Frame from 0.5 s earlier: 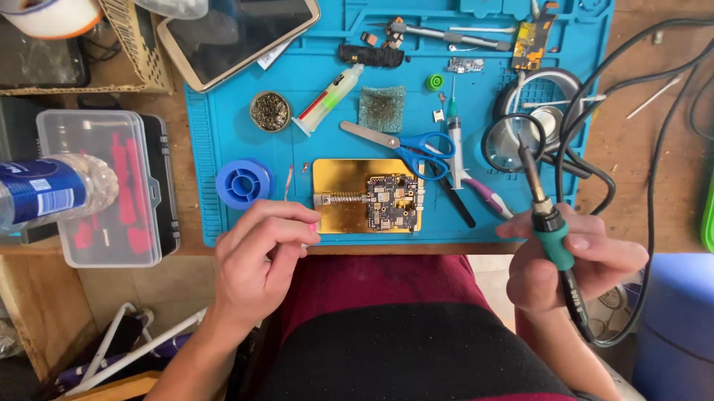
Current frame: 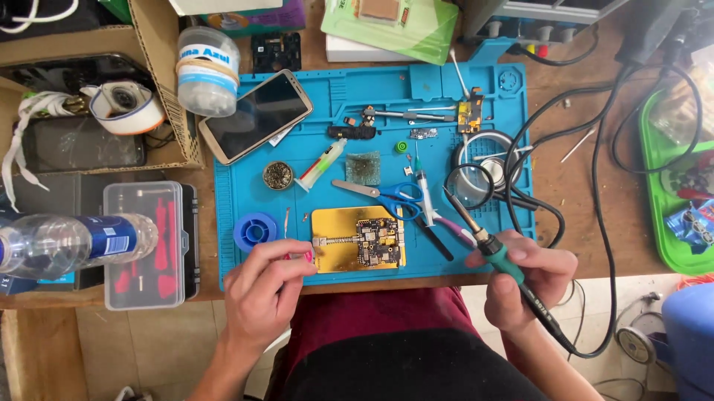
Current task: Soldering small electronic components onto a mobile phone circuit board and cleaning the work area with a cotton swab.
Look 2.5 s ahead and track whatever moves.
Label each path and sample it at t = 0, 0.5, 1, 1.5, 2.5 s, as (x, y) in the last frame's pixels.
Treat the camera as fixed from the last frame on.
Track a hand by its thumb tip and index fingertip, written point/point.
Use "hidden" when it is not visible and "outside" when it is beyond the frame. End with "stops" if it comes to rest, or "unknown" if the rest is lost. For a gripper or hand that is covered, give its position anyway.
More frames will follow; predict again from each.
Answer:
green-handled soldering iron: (496, 254) (493, 256) (505, 256) (493, 251) (473, 249)
strip of copper desoldering braid: (287, 224) (271, 209) (293, 225) (290, 222) (272, 243)
left hand: (295, 258)/(310, 268) (281, 245)/(301, 250) (300, 263)/(311, 264) (289, 263)/(303, 266) (242, 271)/(245, 265)
right hand: (502, 276)/(519, 259) (503, 284)/(512, 268) (522, 284)/(518, 266) (491, 273)/(512, 259) (465, 266)/(494, 255)

